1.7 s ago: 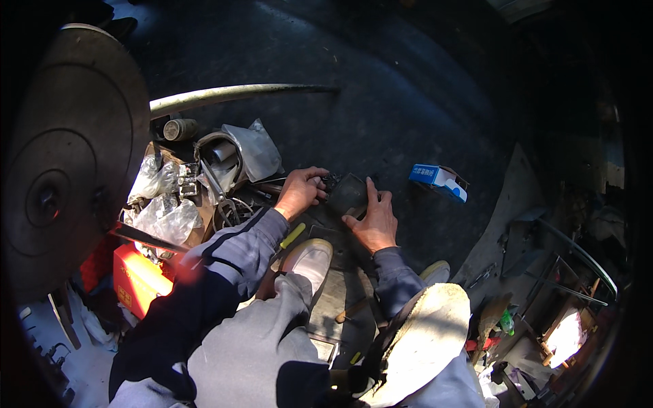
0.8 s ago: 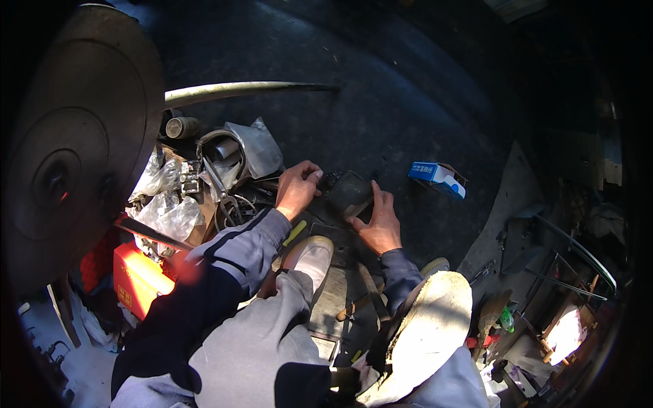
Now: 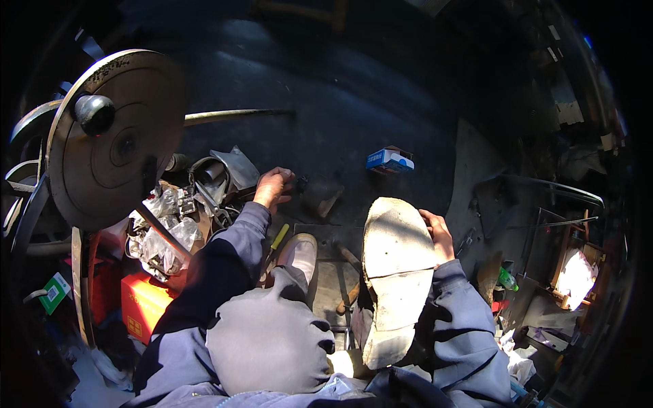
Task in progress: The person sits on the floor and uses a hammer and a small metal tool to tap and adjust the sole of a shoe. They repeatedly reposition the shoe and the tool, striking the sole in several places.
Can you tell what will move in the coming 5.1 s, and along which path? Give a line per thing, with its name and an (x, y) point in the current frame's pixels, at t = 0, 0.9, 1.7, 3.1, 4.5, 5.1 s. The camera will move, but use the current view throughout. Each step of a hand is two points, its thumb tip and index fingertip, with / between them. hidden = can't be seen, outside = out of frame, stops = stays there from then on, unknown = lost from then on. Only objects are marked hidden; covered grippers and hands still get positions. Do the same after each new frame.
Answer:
shoe with worn pale sole: (398, 277) (436, 338) (373, 273) (383, 292) stops
wooden-handled hammer: (349, 299) hidden hidden hidden (442, 262) (459, 307)
small metal nail: hidden hidden (409, 239) (387, 253) (398, 257) (403, 252)
left hand: (289, 171)/(292, 173) (367, 397)/(393, 397) (350, 309)/(361, 299) (381, 259)/(383, 244) (389, 262)/(390, 249) (397, 259)/(392, 245)
right hand: (410, 236)/(419, 210) (390, 383)/(374, 375) (409, 249)/(406, 242) (385, 250)/(383, 253) (428, 263)/(432, 242) (442, 321)/(459, 279)

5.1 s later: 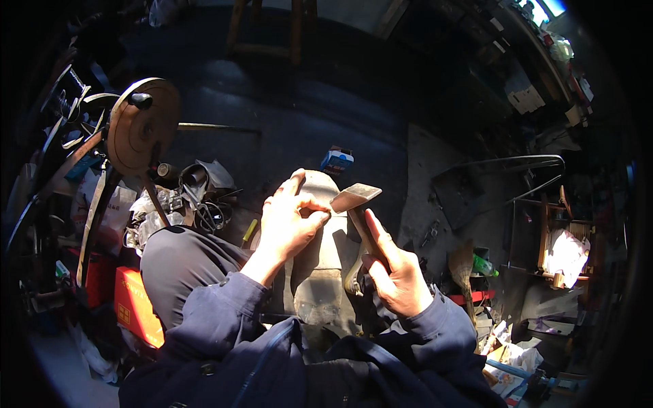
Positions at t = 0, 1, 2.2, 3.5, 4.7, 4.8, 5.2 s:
wooden-handled hammer: (365, 230) (368, 229) (355, 226) (364, 235) (352, 219) (351, 219) (366, 220)
left hand: (327, 217)/(323, 208) (322, 214)/(320, 190) (333, 206)/(322, 185) (313, 209)/(313, 172) (312, 216)/(303, 200) stops
right hand: (370, 261)/(368, 213) (371, 253)/(377, 209) (366, 255)/(361, 208) (364, 258)/(369, 214) (330, 223)/(336, 219) (328, 224)/(338, 219) (349, 230)/(357, 220)

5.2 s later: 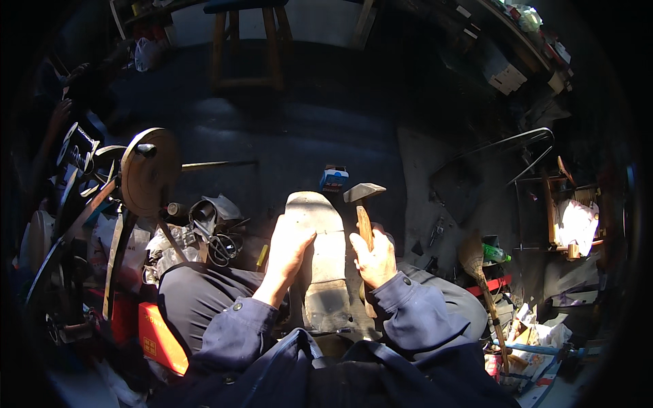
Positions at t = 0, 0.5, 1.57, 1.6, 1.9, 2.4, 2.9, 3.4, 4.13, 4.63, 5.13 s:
shoe with worn pale sole: (324, 258) (326, 263) (327, 264) (327, 265) (326, 261) (320, 256) (336, 258) stops
wooden-handled hammer: (365, 230) (352, 247) (357, 244) (359, 244) (377, 242) (367, 247) (365, 254) (373, 260) (375, 265) (373, 262) (371, 258)
left hand: (313, 232)/(304, 220) (317, 228)/(309, 218) (315, 231)/(309, 221) (315, 231)/(309, 221) (314, 232)/(307, 222) (284, 220)/(300, 217) (323, 244)/(312, 219) (314, 231)/(311, 224) (280, 246)/(280, 244) (261, 218)/(257, 215) (259, 214)/(258, 213)
right hand: (350, 241)/(358, 231) (358, 259)/(348, 230) (355, 253)/(350, 235) (356, 252)/(352, 234) (368, 244)/(363, 240) (352, 245)/(353, 239) (355, 241)/(349, 246) (365, 243)/(358, 243) (361, 251)/(361, 248) (358, 262)/(359, 252) (356, 264)/(359, 252)

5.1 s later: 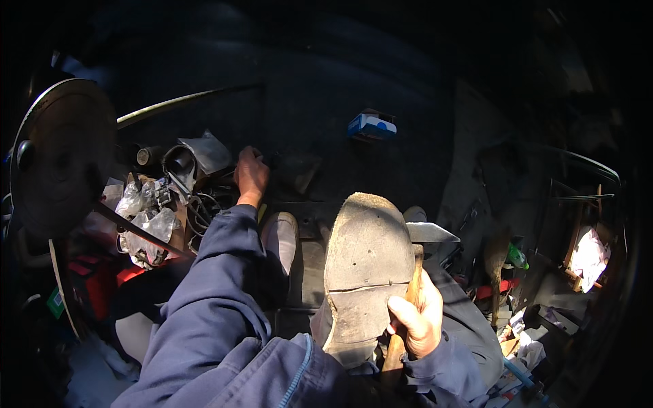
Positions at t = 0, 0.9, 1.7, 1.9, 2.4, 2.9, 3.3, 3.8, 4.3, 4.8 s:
shoe with worn pale sole: (365, 280) (354, 278) (354, 286) (352, 282) (362, 297) (364, 300) (366, 299) (365, 298) (370, 298) (374, 305)
wooden-handled hammer: (412, 289) (404, 272) (409, 277) (410, 276) (403, 319) (406, 326) (396, 318) (399, 302) (406, 303) (406, 308)
small metal nail: hidden (303, 286) (327, 243) (329, 245) (348, 253) (354, 252) (352, 253) (350, 247) hidden hidden
left hand: (258, 156)/(257, 154) (289, 267)/(288, 257) (318, 252)/(320, 238) (319, 253)/(321, 240) (338, 258)/(342, 250) (342, 256)/(346, 252) (341, 256)/(346, 252) (342, 253)/(343, 245) (359, 248)/(340, 209) (362, 258)/(345, 213)
right hand: (391, 300)/(394, 267) (385, 270)/(392, 265) (384, 284)/(392, 269) (390, 283)/(399, 256) (400, 341)/(415, 299) (396, 344)/(415, 307) (400, 340)/(408, 296) (402, 326)/(410, 277) (402, 326)/(415, 278) (396, 327)/(414, 287)

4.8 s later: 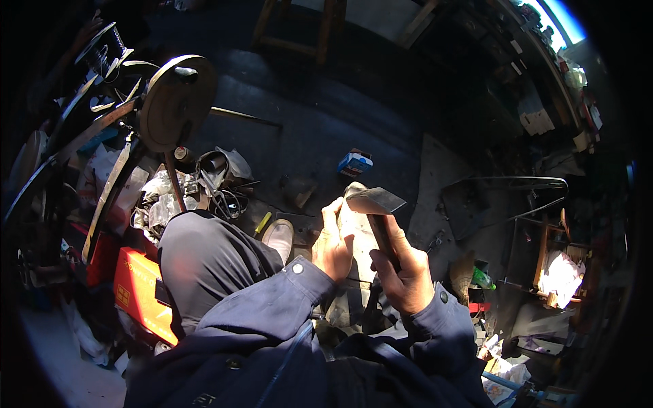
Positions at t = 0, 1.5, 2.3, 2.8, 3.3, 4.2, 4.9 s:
wooden-handled hammer: (383, 233) (380, 237) (371, 235) (392, 215) (396, 222) (381, 278) (384, 283)
left hand: (352, 220)/(341, 198) (351, 230)/(341, 197) (351, 227)/(342, 196) (355, 226)/(342, 195) (357, 228)/(344, 196) (279, 186)/(276, 180) (280, 186)/(279, 185)
right hand: (378, 256)/(385, 210) (373, 257)/(382, 209) (372, 251)/(372, 213) (389, 223)/(393, 218) (386, 238)/(390, 225) (368, 268)/(370, 259) (376, 274)/(377, 265)

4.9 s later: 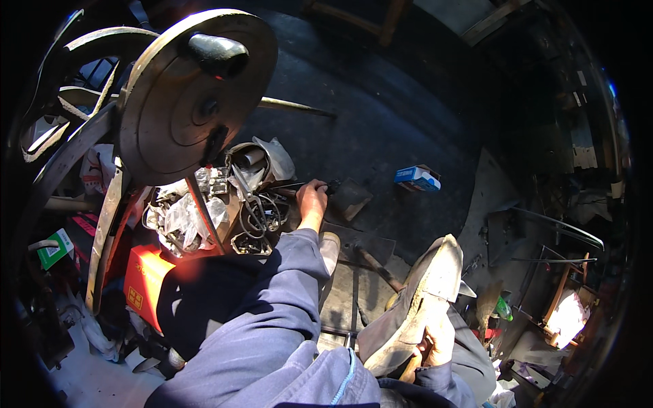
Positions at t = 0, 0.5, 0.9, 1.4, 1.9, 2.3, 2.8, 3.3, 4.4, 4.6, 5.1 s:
shoe with worn pale sole: (420, 306) (415, 302) (410, 293) (399, 287) (403, 295) (400, 295) (405, 306) (404, 314) (404, 308) (409, 311) (407, 315)
wooden-handled hammer: (433, 333) (429, 329) (433, 317) (427, 300) (430, 305) (427, 306) (457, 320) (444, 330) (444, 322) (452, 323) (453, 314)
small metal nail: hidden hidden hidden hidden (405, 267) (406, 271) (409, 273) (412, 279) hidden hidden hidden
left hand: (324, 185)/(323, 183) (323, 183)/(323, 179) (345, 159)/(342, 159) (376, 275)/(383, 268) (396, 272)/(402, 261) (400, 276)/(405, 264) (399, 275)/(404, 268) (411, 283)/(408, 274) (420, 270)/(415, 240) (422, 270)/(419, 244) (415, 275)/(419, 249)
right hand: (428, 325)/(428, 310) (426, 318)/(427, 306) (421, 305)/(422, 293) (408, 291)/(413, 284) (413, 296)/(416, 286) (407, 306)/(408, 286) (444, 333)/(449, 310) (436, 345)/(461, 314) (436, 340)/(457, 305) (439, 345)/(462, 308) (441, 328)/(466, 298)

